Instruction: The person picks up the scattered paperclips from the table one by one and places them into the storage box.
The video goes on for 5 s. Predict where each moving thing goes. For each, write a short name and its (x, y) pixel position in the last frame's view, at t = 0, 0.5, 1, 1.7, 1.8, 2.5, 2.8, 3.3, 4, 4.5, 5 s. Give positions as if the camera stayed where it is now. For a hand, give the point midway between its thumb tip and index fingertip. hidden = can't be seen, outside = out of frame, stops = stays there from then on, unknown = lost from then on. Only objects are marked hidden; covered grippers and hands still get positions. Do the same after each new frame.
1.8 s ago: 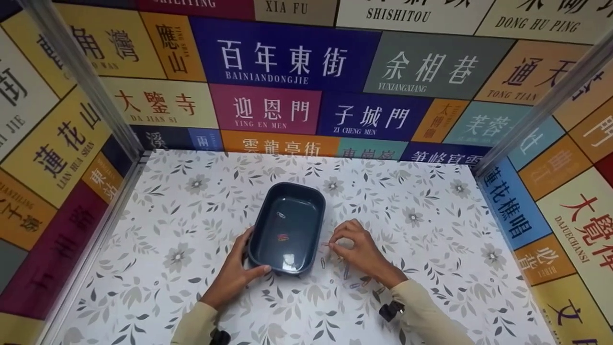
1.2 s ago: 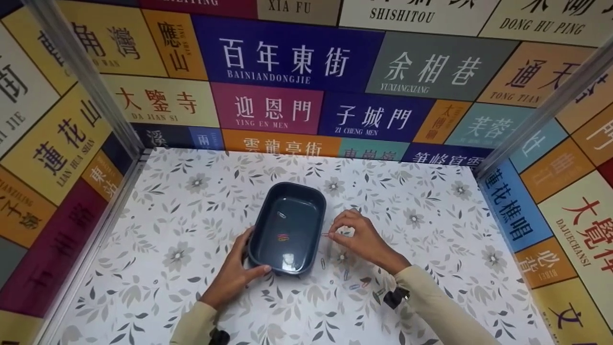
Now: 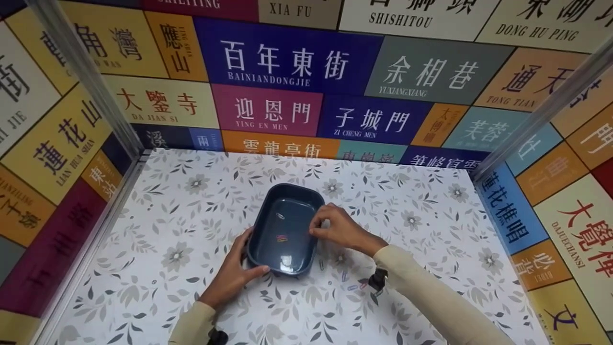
pink paperclip: (309, 233) (301, 235) (295, 236) (287, 237) (286, 236) (278, 234) (277, 234) hidden hidden hidden hidden
right hand: (316, 227) (308, 229) (302, 230) (295, 228) (293, 227) (286, 226) (284, 227) (280, 229) (277, 225) (277, 226) (285, 232)

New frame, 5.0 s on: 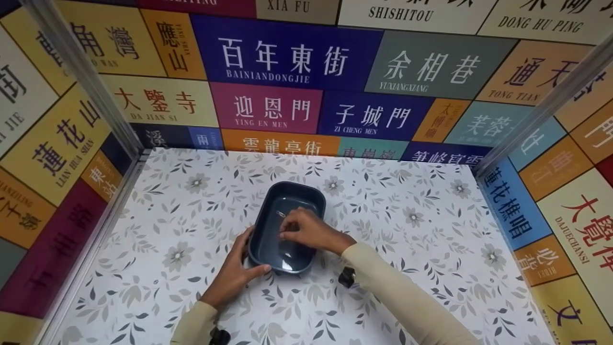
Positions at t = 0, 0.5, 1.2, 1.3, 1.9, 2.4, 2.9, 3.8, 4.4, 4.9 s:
right hand: (286, 231) (295, 236) (313, 245) (315, 246) (321, 245) (326, 247) (329, 252) (329, 257) (337, 256) (336, 251)

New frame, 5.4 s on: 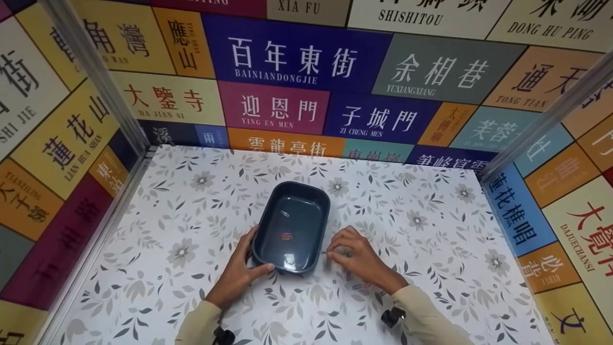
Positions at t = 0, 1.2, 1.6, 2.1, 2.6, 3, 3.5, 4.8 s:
dark green paperclip: (325, 252) (313, 240) (309, 237) (303, 236) hidden hidden hidden hidden
right hand: (334, 249) (320, 233) (317, 230) (312, 228) (308, 230) (305, 229) (300, 227) (292, 220)

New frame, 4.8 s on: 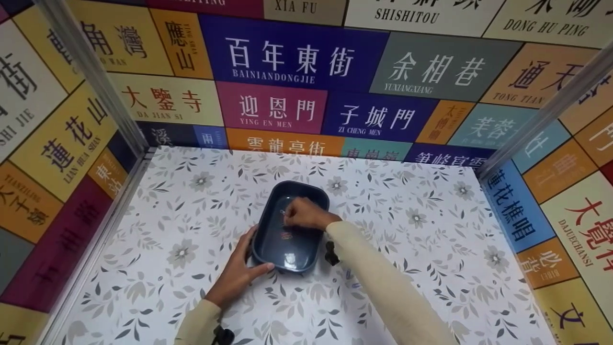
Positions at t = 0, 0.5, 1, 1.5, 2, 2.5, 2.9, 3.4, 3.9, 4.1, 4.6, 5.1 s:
right hand: (292, 219) (292, 218) (296, 217) (310, 215) (324, 216) (336, 228) (346, 240) (351, 254) (354, 266) (355, 268) (352, 278) (352, 280)

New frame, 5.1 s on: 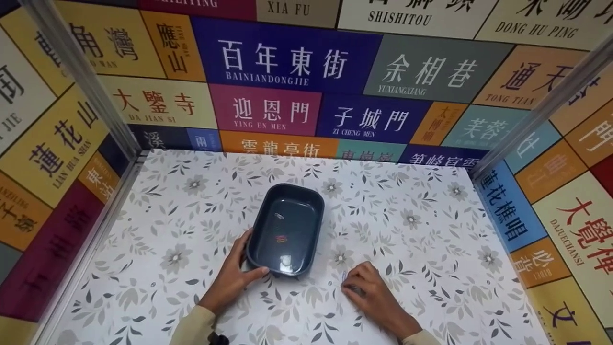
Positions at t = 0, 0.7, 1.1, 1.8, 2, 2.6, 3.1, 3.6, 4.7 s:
white paperclip: hidden hidden hidden hidden (338, 276) (329, 264) (321, 255) (312, 244) (295, 233)
right hand: (347, 283) (347, 284) (347, 284) (346, 279) (346, 274) (337, 264) (330, 254) (321, 242) (306, 230)

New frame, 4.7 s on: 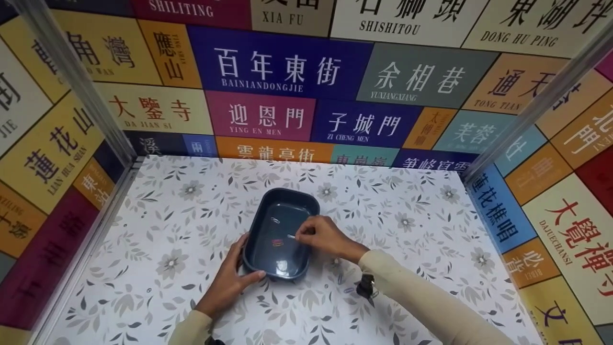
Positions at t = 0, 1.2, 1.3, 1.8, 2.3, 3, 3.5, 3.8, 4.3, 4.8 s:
white paperclip: (291, 237) (280, 239) (280, 239) (277, 239) (272, 244) (277, 248) stops
right hand: (302, 234) (293, 234) (292, 234) (289, 232) (284, 238) (283, 229) (293, 231) (304, 234) (323, 243) (339, 254)

